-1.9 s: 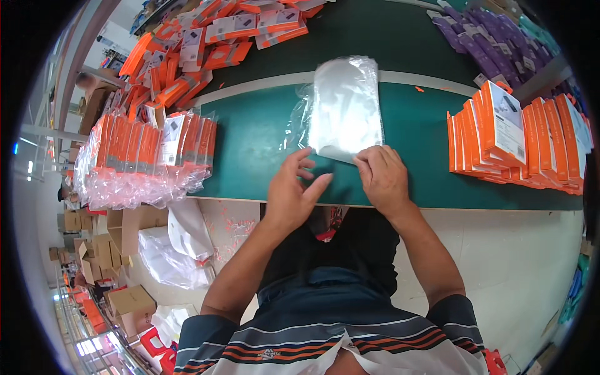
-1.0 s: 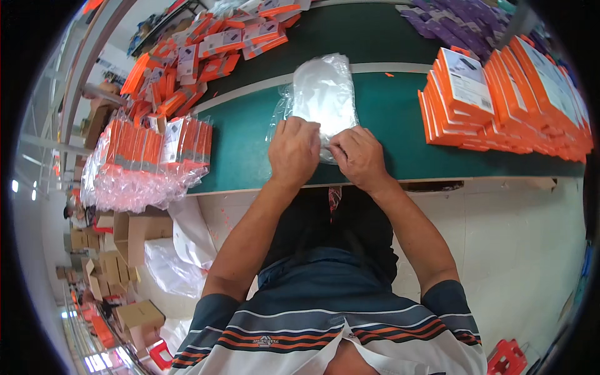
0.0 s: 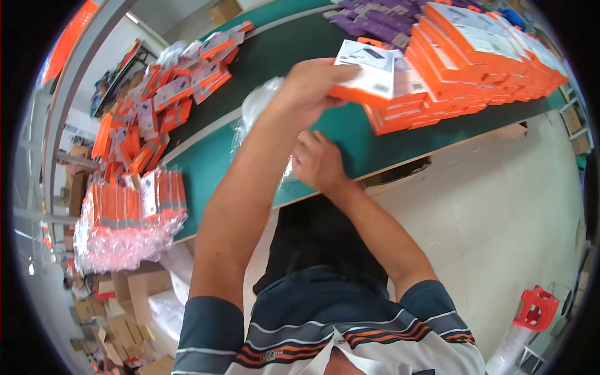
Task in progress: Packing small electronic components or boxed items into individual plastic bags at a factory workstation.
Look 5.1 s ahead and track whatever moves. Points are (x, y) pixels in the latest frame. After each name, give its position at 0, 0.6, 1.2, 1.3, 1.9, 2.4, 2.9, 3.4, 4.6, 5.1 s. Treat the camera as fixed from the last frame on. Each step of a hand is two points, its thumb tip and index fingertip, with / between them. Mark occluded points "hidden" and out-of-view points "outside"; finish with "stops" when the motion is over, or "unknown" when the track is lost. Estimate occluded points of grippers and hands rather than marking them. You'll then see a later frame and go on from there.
orange and white product box: (364, 71) (271, 215) (268, 208) (268, 208) (264, 207) (254, 202) (255, 215) (282, 255) (271, 254) (274, 253)
clear plastic bag: (262, 127) (257, 149) (246, 144) (246, 146) (249, 153) (251, 158) (260, 177) (280, 229) (267, 263) (269, 262)
left hand: (357, 68)/(355, 71) (259, 209)/(249, 183) (260, 201)/(257, 173) (261, 201)/(258, 175) (259, 201)/(268, 184) (245, 197)/(249, 180) (247, 215)/(248, 202) (273, 256)/(275, 254) (280, 239)/(279, 236) (286, 243)/(282, 233)
right hand: (288, 158)/(292, 150) (284, 164)/(295, 166) (286, 173)/(292, 170) (285, 173)/(292, 169) (289, 177)/(290, 173) (290, 189)/(290, 186) (275, 220)/(276, 218) (290, 248)/(292, 245) (298, 239)/(297, 234) (292, 232)/(297, 232)

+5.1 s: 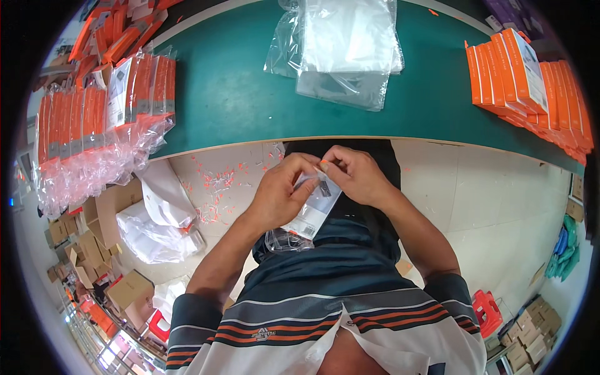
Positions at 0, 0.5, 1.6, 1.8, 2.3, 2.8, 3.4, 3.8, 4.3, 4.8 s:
orange and white product box: (310, 203) (306, 194) (108, 87) stops
orange and white product box: (526, 70) (526, 70) (526, 70) (526, 70) (526, 70) (526, 70) (526, 70) (521, 68) (415, 87) (341, 129)
clear plastic bag: (302, 216) (297, 206) (105, 103) stops
clear plastic bag: hidden hidden (364, 91) (370, 70) (367, 63) (379, 66) (418, 58) (409, 34) (427, 58) (416, 62)
left hand: (315, 181)/(313, 166) (281, 223)/(277, 191) (233, 99)/(219, 67) (333, 138)/(320, 96) (349, 95)/(337, 69) (348, 105)/(346, 75) (514, 105)/(537, 79) (520, 75)/(496, 19) (396, 34)/(385, 16) (335, 103)/(332, 68)
right hand: (325, 168)/(329, 168) (330, 183)/(332, 170) (373, 131)/(375, 125) (377, 110)/(384, 103) (378, 98)/(385, 97) (388, 84)/(395, 85) (422, 76)/(431, 64) (398, 82)/(402, 69) (401, 82)/(411, 84) (396, 87)/(407, 88)

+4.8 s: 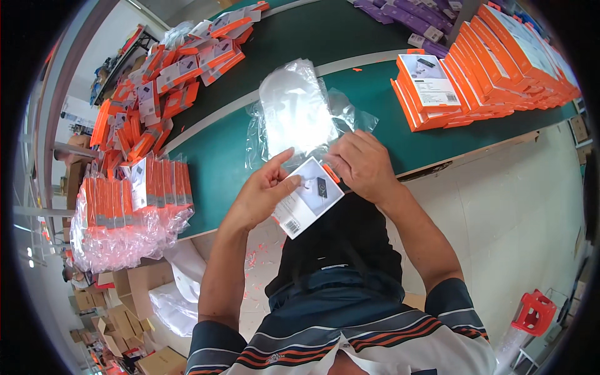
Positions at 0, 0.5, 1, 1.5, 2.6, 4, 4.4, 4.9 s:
orange and white product box: (306, 197) (303, 194) (297, 200) (300, 215) (310, 250) (305, 252) (313, 254) (318, 248)
clear plastic bag: (339, 127) (320, 135) (313, 151) (305, 178) (314, 230) (305, 260) (311, 259) (317, 255)
left hand: (297, 179)/(293, 153) (290, 178)/(292, 162) (278, 183)/(281, 166) (286, 211)/(284, 199) (300, 249)/(303, 245) (304, 237)/(302, 229) (310, 234)/(307, 227) (316, 266)/(302, 228)
right hand: (333, 153)/(338, 150) (345, 151)/(348, 152) (337, 190)/(342, 188) (320, 222)/(323, 219) (319, 250)/(322, 248) (321, 232)/(321, 227) (332, 225)/(332, 223) (334, 224)/(331, 220)

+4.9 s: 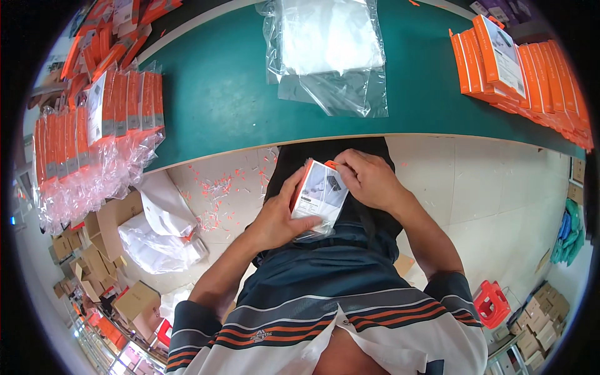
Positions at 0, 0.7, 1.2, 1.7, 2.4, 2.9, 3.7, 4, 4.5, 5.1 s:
orange and white product box: (321, 195) (270, 156) (88, 112) stops
orange and white product box: (501, 56) (501, 56) (501, 56) (501, 56) (501, 56) (441, 37) (330, 138) (322, 130) (315, 136) (306, 195)
clear plastic bag: (318, 202) (267, 163) (87, 122) stops
clear plastic bag: hidden (343, 83) (359, 89) (368, 64) (405, 44) (361, 90) (400, 67) (388, 71) (374, 96) (310, 159)
left hand: (311, 213)/(300, 166) (280, 178)/(258, 129) (103, 103)/(88, 93) (355, 103)/(340, 72) (510, 85)/(492, 16) (426, 9)/(422, 4) (329, 118)/(337, 94) (307, 105)/(315, 82) (293, 115)/(300, 95) (280, 189)/(282, 189)
right hand: (341, 167)/(339, 162) (320, 143)/(316, 125) (366, 130)/(363, 124) (368, 97)/(374, 98) (391, 84)/(398, 68) (377, 75)/(382, 67) (376, 89)/(388, 93) (381, 101)/(389, 104) (357, 147)/(364, 145) (317, 183)/(322, 178)

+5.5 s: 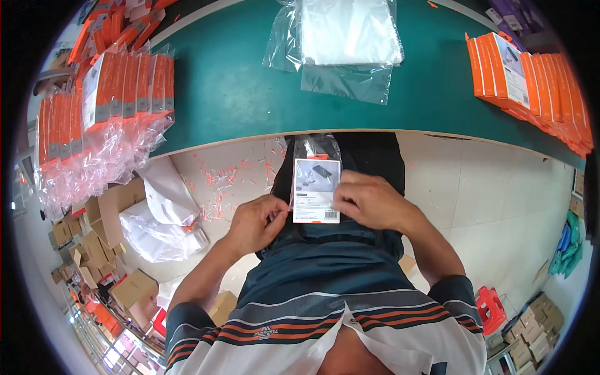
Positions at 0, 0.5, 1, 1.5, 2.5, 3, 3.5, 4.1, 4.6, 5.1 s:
orange and white product box: (317, 191) (312, 189) (311, 197) (319, 198) (323, 201) (328, 201) (331, 195) (91, 81) (77, 93) (77, 93)
clear plastic bag: (316, 173) (307, 198) (308, 209) (314, 210) (316, 212) (321, 211) (321, 201) (88, 94) (74, 107) (74, 107)
clear plastic bag: hidden hidden hidden hidden (347, 70) (347, 70) (347, 70) (347, 70) (361, 70) (369, 71)
left hand: (283, 212)/(283, 209) (273, 196)/(272, 187) (304, 167)/(304, 159) (318, 164)/(319, 140) (319, 188)/(317, 152) (322, 189)/(324, 157) (294, 199)/(284, 177) (114, 85)/(78, 68) (255, 105)/(239, 79) (339, 115)/(327, 96)
right hand: (337, 206)/(342, 201) (319, 233)/(323, 229) (328, 173)/(330, 170) (339, 165)/(342, 164) (359, 182)/(354, 174) (370, 170)/(365, 166) (367, 163)/(365, 160) (357, 115)/(358, 80) (380, 101)/(383, 101) (388, 86)/(394, 80)

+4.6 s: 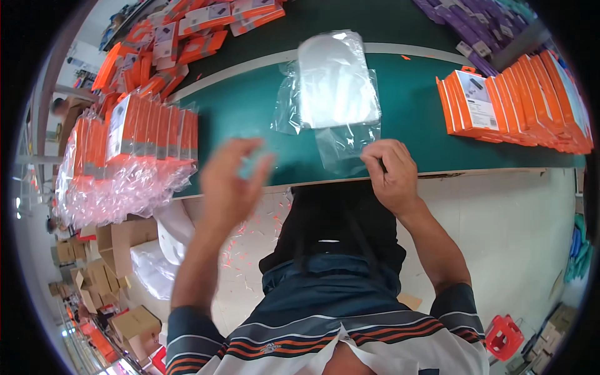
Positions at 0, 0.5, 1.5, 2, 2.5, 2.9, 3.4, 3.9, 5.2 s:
orange and white product box: (476, 100) (476, 100) (462, 95) (328, 208) (321, 200) (319, 209) (317, 200) (316, 193) (327, 192)
clear plastic bag: (349, 131) (357, 131) (383, 90) (368, 119) (364, 130) (362, 134) (370, 134) (372, 136) (360, 156)
left hand: (269, 162)/(256, 141) (335, 169)/(326, 154) (469, 88)/(450, 75) (318, 190)/(312, 152) (318, 187)/(319, 155) (312, 204)/(308, 148) (311, 194)/(307, 152) (308, 184)/(304, 152) (311, 180)/(313, 156)
right hand: (367, 155)/(369, 154) (373, 142)/(376, 136) (359, 141)/(359, 123) (353, 139)/(363, 137) (345, 168)/(345, 160) (348, 160)/(348, 152) (343, 156)/(345, 156) (349, 154)/(348, 155) (359, 156)/(362, 160)

